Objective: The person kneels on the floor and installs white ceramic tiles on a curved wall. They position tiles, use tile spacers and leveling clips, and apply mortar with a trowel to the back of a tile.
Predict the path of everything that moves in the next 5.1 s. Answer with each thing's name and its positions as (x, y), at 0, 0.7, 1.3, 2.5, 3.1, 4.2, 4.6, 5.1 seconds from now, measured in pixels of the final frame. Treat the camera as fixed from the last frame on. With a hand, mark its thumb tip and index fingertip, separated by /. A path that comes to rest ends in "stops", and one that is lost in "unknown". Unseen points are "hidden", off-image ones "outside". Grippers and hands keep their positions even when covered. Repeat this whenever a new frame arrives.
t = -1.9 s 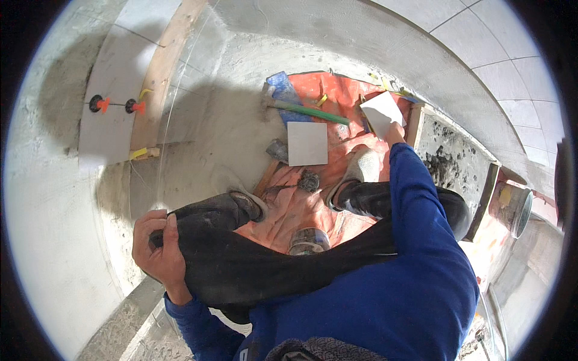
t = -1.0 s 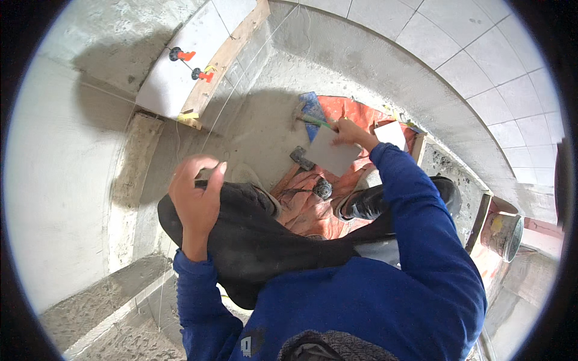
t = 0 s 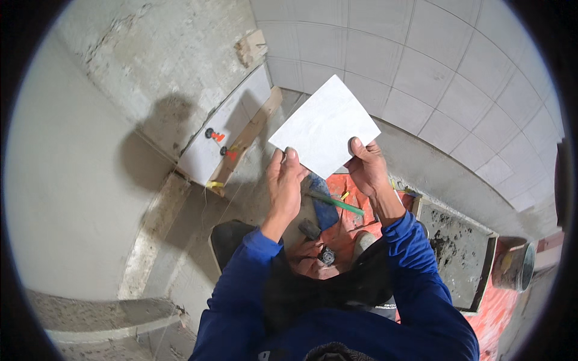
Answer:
white square ceramic tile: (325, 126) (320, 193) (531, 163) (157, 264) (173, 227) (167, 182) (167, 176) (171, 173)
short thin pencil: hidden hidden hidden hidden (335, 174) (317, 181) stops
left hand: (293, 152)/(292, 137) (317, 142)/(312, 132) (521, 119)/(515, 129) (161, 235)/(167, 224) (161, 222)/(165, 217) (147, 179)/(154, 174) (147, 172)/(157, 168) (150, 169)/(160, 165)
right hand: (356, 140)/(348, 128) (338, 172)/(334, 165) (548, 204)/(542, 189) (213, 253)/(196, 235) (332, 176)/(329, 171) (309, 187)/(309, 183) stops

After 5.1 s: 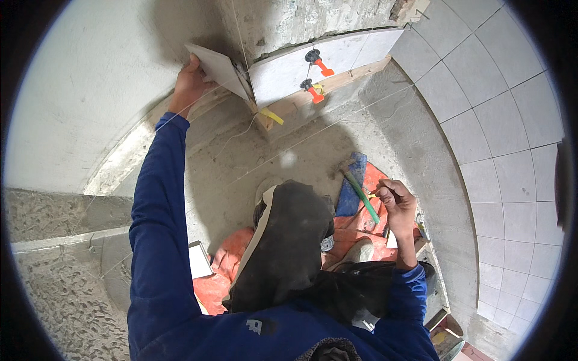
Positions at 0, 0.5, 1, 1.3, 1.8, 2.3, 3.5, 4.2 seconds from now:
white square ceramic tile: (221, 70) (227, 68) (233, 69) (235, 69) (241, 78) (248, 82) (243, 87) (235, 75)
left hand: (193, 52)/(206, 53) (202, 52)/(213, 50) (210, 50)/(221, 50) (211, 48)/(222, 48) (217, 52)/(223, 50) (225, 54)/(227, 58) (236, 63)/(228, 60) (216, 39)/(224, 52)
right hand: (381, 191)/(380, 184) (383, 190)/(382, 184) (384, 190)/(383, 184) (385, 192)/(383, 185) (388, 192)/(386, 185) (377, 193)/(375, 184) (381, 194)/(377, 186) (387, 200)/(385, 191)

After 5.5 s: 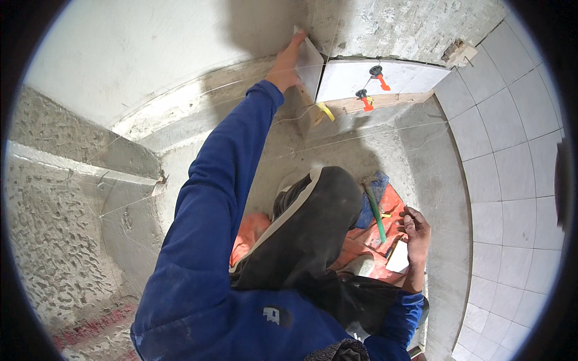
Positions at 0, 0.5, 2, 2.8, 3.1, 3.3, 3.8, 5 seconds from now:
white square ceramic tile: (310, 67) (313, 62) (306, 64) (294, 46) (301, 53) (306, 56) (317, 59) (320, 62)
short thin pencil: hidden hidden (410, 217) (419, 230) (418, 227) (414, 224) hidden hidden
left hand: (309, 56)/(304, 36) (314, 72)/(298, 38) (311, 82)/(299, 33) (301, 54)/(297, 45) (307, 67)/(295, 48) (313, 73)/(295, 47) (324, 73)/(299, 48) (323, 74)/(300, 42)
right hand: (407, 216)/(405, 208) (406, 214)/(403, 209) (404, 217)/(403, 209) (414, 231)/(415, 220) (413, 229)/(412, 221) (410, 226)/(410, 217) (384, 163)/(388, 151) (368, 189)/(371, 180)

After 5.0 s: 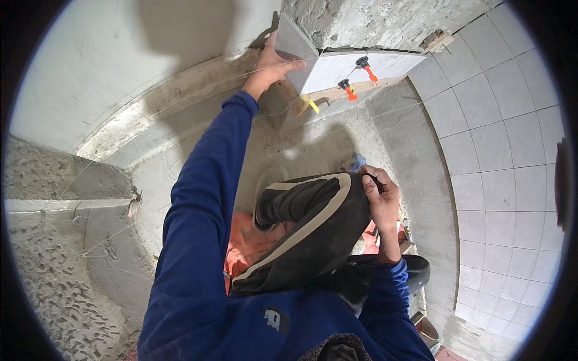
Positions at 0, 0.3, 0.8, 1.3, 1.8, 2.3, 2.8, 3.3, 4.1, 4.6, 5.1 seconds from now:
white square ceramic tile: (296, 52) (291, 52) (278, 46) (270, 39) (274, 38) (280, 44) (284, 49) (294, 50) (299, 49) stops
short thin pencil: hidden hidden (392, 225) (396, 237) (395, 236) (387, 232) (383, 233) (368, 232) (362, 230) (383, 173) (324, 66)
left hand: (301, 64)/(274, 32) (304, 64)/(273, 35) (291, 61)/(266, 35) (287, 59)/(261, 34) (285, 59)/(264, 34) (293, 60)/(268, 32) (294, 74)/(272, 30) (301, 83)/(275, 28) (309, 83)/(278, 27) (307, 89)/(282, 30) (302, 85)/(281, 31)
right hand: (363, 178)/(364, 169) (366, 186)/(369, 175) (386, 227)/(388, 215) (390, 242)/(397, 228) (393, 242)/(400, 228) (389, 238)/(395, 224) (393, 233)/(393, 222) (385, 222)/(382, 215) (372, 217)/(371, 212) (385, 165)/(388, 154) (334, 59)/(333, 40)

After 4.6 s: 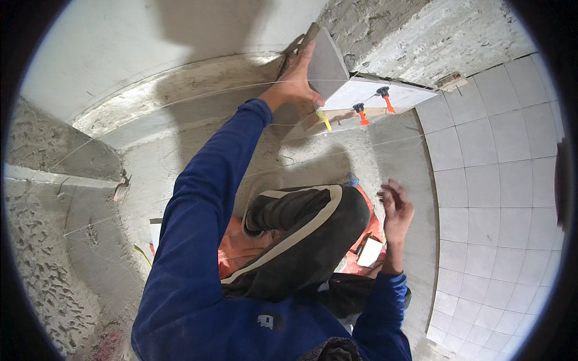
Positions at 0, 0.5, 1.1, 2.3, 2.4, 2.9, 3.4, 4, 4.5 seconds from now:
white square ceramic tile: (327, 65) (322, 65) (317, 66) (314, 57) (312, 56) (299, 42) (298, 42) (300, 42) (312, 60)
short thin pencil: (382, 199) (351, 89) (356, 92) (380, 217) (380, 224) (393, 269) (397, 278) (395, 273) hidden
left hand: (323, 105)/(311, 41) (318, 100)/(309, 42) (318, 100)/(306, 42) (321, 90)/(300, 38) (320, 88)/(299, 37) (308, 80)/(287, 38) (302, 77)/(290, 65) (304, 78)/(284, 37) (314, 86)/(297, 38)
right hand: (386, 192)/(389, 181) (364, 86)/(364, 65) (368, 93)/(359, 72) (383, 196)/(384, 175) (385, 230)/(389, 212) (393, 273)/(403, 258) (397, 282)/(402, 270) (394, 278)/(400, 266) (418, 273)/(421, 265)

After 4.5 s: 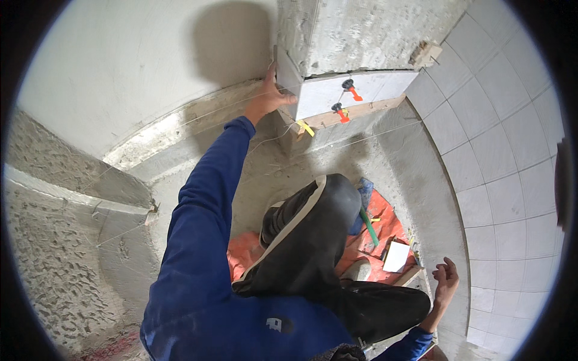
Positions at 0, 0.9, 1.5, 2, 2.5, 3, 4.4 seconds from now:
white square ceramic tile: (288, 78) (303, 80) (302, 78) (302, 79) (284, 78) (271, 71) (271, 68)
left hand: (295, 100)/(272, 62) (308, 105)/(283, 68) (308, 103)/(283, 68) (306, 104)/(283, 68) (294, 100)/(274, 68) (283, 97)/(267, 70) (282, 96)/(273, 71)
right hand: (441, 268)/(444, 259) (433, 281)/(432, 277) (434, 281)/(433, 277) (432, 283)/(433, 278) (428, 283)/(430, 276) stops

